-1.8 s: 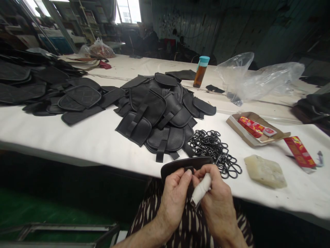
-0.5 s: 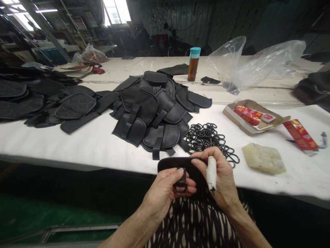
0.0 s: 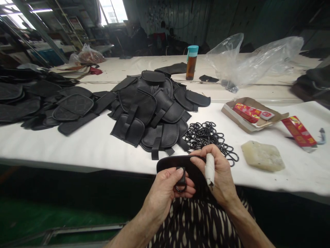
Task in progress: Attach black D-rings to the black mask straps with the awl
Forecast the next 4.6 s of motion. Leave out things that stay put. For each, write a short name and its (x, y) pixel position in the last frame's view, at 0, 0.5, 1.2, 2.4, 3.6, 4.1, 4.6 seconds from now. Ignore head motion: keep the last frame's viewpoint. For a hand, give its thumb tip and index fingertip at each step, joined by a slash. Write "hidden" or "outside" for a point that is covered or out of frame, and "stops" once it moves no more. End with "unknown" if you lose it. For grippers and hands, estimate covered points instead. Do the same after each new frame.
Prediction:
awl with white wrapped handle: (210, 169) (209, 168) (222, 179) (203, 193) (318, 173) (310, 168) (285, 184)
black mask piece with strap: (182, 168) (182, 167) (186, 157) (185, 156) (189, 149) (191, 150) (190, 153)
black D-ring: (180, 188) (179, 187) (181, 174) (182, 175) (187, 162) (189, 163) (190, 166)
left hand: (185, 168)/(188, 177) (185, 166)/(188, 177) (187, 155)/(189, 163) (187, 157)/(190, 167) (187, 154)/(193, 153) (188, 154)/(194, 153) (189, 153)/(195, 157)
right hand: (194, 157)/(201, 158) (194, 157)/(200, 158) (207, 162)/(213, 164) (194, 176)/(197, 180) (289, 153)/(289, 165) (283, 150)/(284, 164) (256, 164)/(251, 172)

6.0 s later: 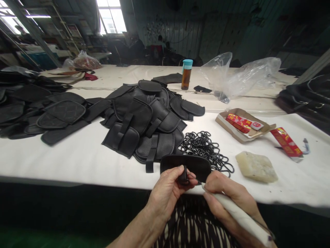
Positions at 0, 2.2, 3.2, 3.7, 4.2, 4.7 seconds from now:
awl with white wrapped handle: (237, 214) hidden (195, 190) (200, 176) (198, 181) (195, 181)
black mask piece with strap: (186, 167) (66, 119) stops
black mask piece with strap: (156, 147) (157, 147) (169, 170) (177, 193) stops
black D-ring: hidden hidden hidden (196, 162) (194, 167) (191, 172)
left hand: (185, 167)/(191, 173) (141, 165)/(159, 167) (172, 154)/(167, 156) (190, 170)/(191, 168) (189, 170)/(191, 169) (187, 169)/(187, 167)

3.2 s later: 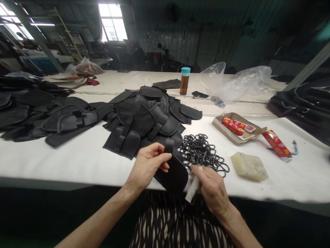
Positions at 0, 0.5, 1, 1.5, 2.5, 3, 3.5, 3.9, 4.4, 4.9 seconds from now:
awl with white wrapped handle: (193, 187) (198, 174) (196, 178) (193, 179) (205, 174) (207, 177) (187, 227) (190, 200) (189, 192) (189, 191)
black mask piece with strap: (169, 169) (176, 190) (175, 190) (175, 191) (181, 184) (180, 178) (177, 177) (177, 175) (176, 173) (175, 173)
black D-ring: hidden (194, 161) (192, 166) (189, 170) hidden hidden hidden hidden hidden hidden
left hand: (172, 154)/(167, 155) (189, 168)/(189, 167) (187, 169)/(190, 168) (186, 168)/(185, 166) (185, 166)/(185, 163) (179, 169)/(188, 191) (179, 174)/(183, 179) (180, 173)/(185, 179) (172, 171)/(180, 177) (180, 175)/(184, 185)
right hand: (201, 174)/(191, 170) (208, 168)/(196, 156) (204, 165)/(194, 159) (198, 171)/(190, 168) (189, 165)/(196, 164) (190, 164)/(195, 165) (186, 203)/(178, 215) (185, 185)/(185, 186) (183, 178)/(185, 181) (184, 177)/(186, 182)

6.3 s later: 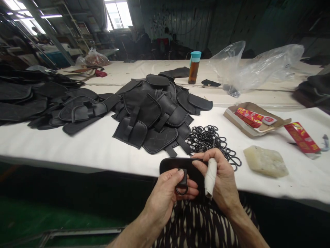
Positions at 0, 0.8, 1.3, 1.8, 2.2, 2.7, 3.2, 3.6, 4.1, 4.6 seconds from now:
awl with white wrapped handle: (211, 176) (210, 173) (227, 167) outside outside outside (264, 187) (246, 181) (232, 185) (245, 202)
black mask piece with strap: (185, 171) (184, 170) (184, 158) (188, 156) (185, 156) (187, 157) (193, 159) stops
black D-ring: (181, 190) (181, 188) (184, 173) (195, 168) (194, 167) (194, 167) (198, 170) (197, 171) (196, 170) (194, 169)
left hand: (184, 170)/(188, 179) (183, 168)/(189, 177) (188, 156)/(190, 162) (195, 157)/(198, 158) (194, 158)/(199, 157) (193, 157)/(199, 157) (195, 159)/(201, 161) (195, 159)/(203, 161) (194, 156)/(201, 160) (194, 155)/(199, 162)
right hand: (196, 161)/(204, 163) (195, 159)/(203, 162) (210, 155)/(220, 153) (305, 168)/(298, 177) (291, 160)/(292, 173) (292, 159)/(294, 173) (232, 169)/(230, 176) (217, 163)/(216, 171) (207, 170)/(207, 173) (215, 184)/(220, 192)

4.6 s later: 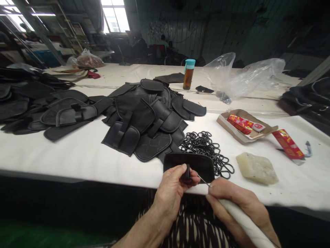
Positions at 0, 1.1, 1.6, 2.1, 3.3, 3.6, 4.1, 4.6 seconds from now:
awl with white wrapped handle: (240, 217) (287, 232) (298, 222) (267, 199) (236, 198) (209, 187) (240, 185) (212, 173)
black mask piece with strap: (189, 167) (189, 166) (162, 152) (74, 115) stops
black mask piece with strap: (138, 115) (138, 115) (138, 115) (138, 115) (177, 137) (178, 151) (181, 189) (182, 187)
black D-ring: (188, 180) (186, 182) (161, 173) hidden hidden hidden hidden hidden
black D-ring: hidden hidden hidden hidden hidden hidden (219, 169) (202, 165)
left hand: (188, 164)/(193, 172) (186, 167)/(190, 173) (157, 162)/(162, 161) (120, 108)/(121, 105) (184, 121)/(180, 120) (182, 139)/(181, 142) (191, 164)/(193, 174) (192, 167)/(197, 175)
right hand: (209, 197)/(215, 206) (250, 202)/(256, 205) (253, 188)/(257, 187) (243, 188)/(249, 179) (224, 182)/(220, 173) (212, 175)/(201, 172) (223, 168)/(227, 167) (204, 162)/(204, 160)

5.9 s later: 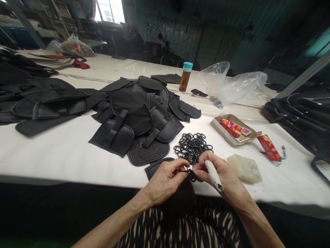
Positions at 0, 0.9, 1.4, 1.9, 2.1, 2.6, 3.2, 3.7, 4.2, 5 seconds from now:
awl with white wrapped handle: (213, 174) (206, 182) (208, 177) (210, 183) (214, 191) (194, 236) (201, 204) (195, 197) (193, 196) (204, 180)
black mask piece with strap: (174, 189) (178, 192) (181, 189) (182, 184) (184, 180) (175, 178) (175, 173) (174, 173) (174, 173) (172, 176)
black D-ring: (192, 176) hidden hidden hidden hidden hidden hidden hidden hidden (171, 207)
left hand: (186, 174)/(193, 171) (191, 169)/(189, 173) (189, 173)/(189, 167) (187, 180)/(184, 162) (181, 177)/(176, 173) (182, 178)/(182, 189) (181, 175)/(188, 184) (181, 181)/(188, 179) (183, 179)/(187, 188) (178, 185)/(178, 195)
right hand: (194, 169)/(201, 168) (192, 167)/(196, 170) (191, 168)/(200, 166) (195, 168)/(202, 169) (198, 170)/(207, 171) (190, 207)/(181, 204) (188, 188)/(192, 187) (187, 182)/(190, 184) (186, 182)/(189, 185) (190, 168)/(195, 167)

